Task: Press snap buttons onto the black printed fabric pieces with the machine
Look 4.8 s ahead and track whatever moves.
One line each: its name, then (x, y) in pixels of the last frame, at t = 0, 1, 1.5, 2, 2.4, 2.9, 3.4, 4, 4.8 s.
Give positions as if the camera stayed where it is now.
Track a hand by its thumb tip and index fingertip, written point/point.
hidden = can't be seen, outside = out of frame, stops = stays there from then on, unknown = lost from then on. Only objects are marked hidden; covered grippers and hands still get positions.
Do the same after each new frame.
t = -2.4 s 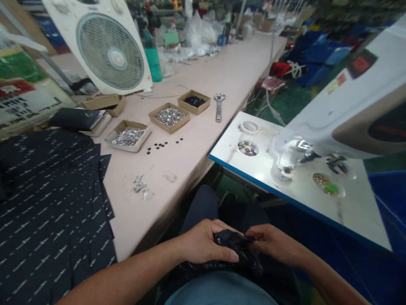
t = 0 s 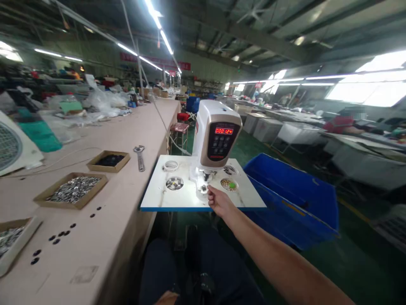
black printed fabric piece: hidden hidden hidden (197, 271) (211, 255) (214, 241) (207, 212) (207, 204) (206, 203)
silver metal snap part: (208, 188) (207, 180) (208, 180) hidden hidden hidden hidden hidden hidden
right hand: (207, 186)/(210, 189) (207, 180)/(208, 182) (208, 180)/(209, 182) (197, 269)/(185, 251) (212, 241)/(212, 245) (218, 218)/(216, 224) (211, 192)/(210, 196) (208, 184)/(211, 187) (207, 184)/(206, 185)

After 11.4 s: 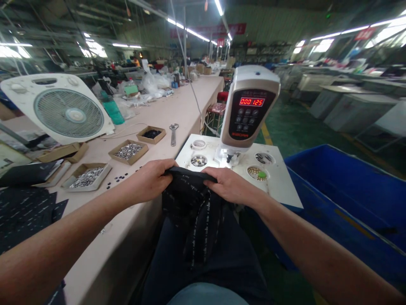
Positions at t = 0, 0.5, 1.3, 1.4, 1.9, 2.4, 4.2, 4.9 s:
black printed fabric piece: (197, 210) (207, 220) (204, 237) (204, 237) (201, 244) (186, 252) hidden hidden
left hand: (168, 177)/(174, 179) (165, 193)/(173, 184) (187, 211)/(191, 211) (188, 212)/(190, 213) (185, 214)/(188, 213) (177, 224)/(178, 224) unknown
right hand: (206, 182)/(202, 183) (206, 192)/(207, 193) (204, 212)/(197, 203) (204, 209)/(200, 205) (197, 207)/(191, 204) (180, 213)/(176, 209) (136, 170)/(138, 171) (137, 173)/(139, 173)

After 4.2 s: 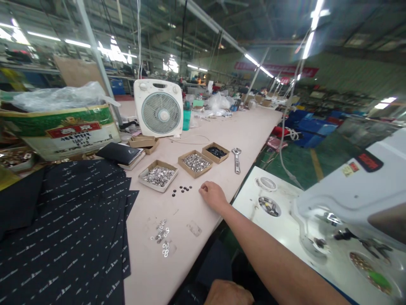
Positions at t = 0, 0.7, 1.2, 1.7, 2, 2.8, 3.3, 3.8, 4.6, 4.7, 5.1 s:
black printed fabric piece: hidden hidden (206, 299) outside outside outside outside outside outside outside outside
black snap button cap: (200, 188) (200, 192) (205, 195) outside outside outside hidden hidden hidden hidden hidden
right hand: (202, 190)/(201, 191) (202, 193)/(203, 194) (206, 197)/(204, 198) outside outside outside outside outside outside outside outside

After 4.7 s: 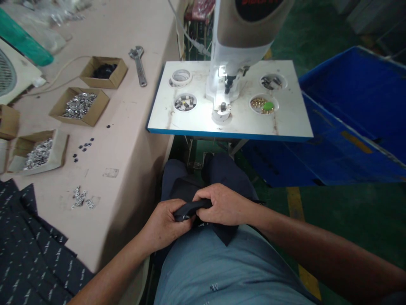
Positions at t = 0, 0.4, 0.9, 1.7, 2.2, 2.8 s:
black printed fabric piece: (198, 215) (199, 214) (200, 219) (195, 217) (172, 218) (176, 197)
left hand: (190, 219)/(183, 225) (192, 218)/(183, 223) (188, 210)/(186, 213) (178, 210)/(182, 211) (164, 204)/(173, 202) (169, 204)/(165, 208)
right hand: (204, 214)/(195, 215) (201, 211)/(195, 211) (196, 208)/(196, 207) (189, 188)/(188, 185) (178, 197)/(184, 203) (191, 176)/(188, 183)

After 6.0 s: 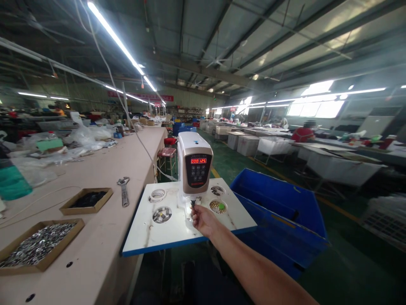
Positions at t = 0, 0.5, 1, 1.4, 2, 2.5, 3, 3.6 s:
black printed fabric piece: hidden hidden outside (217, 303) (207, 247) (202, 238) (200, 238) (199, 236)
right hand: (194, 207)/(193, 208) (196, 207)/(194, 210) outside/(181, 289) (209, 290)/(205, 284) (198, 222)/(200, 226) (195, 211)/(196, 214) (194, 210)/(194, 212) (194, 208)/(192, 208)

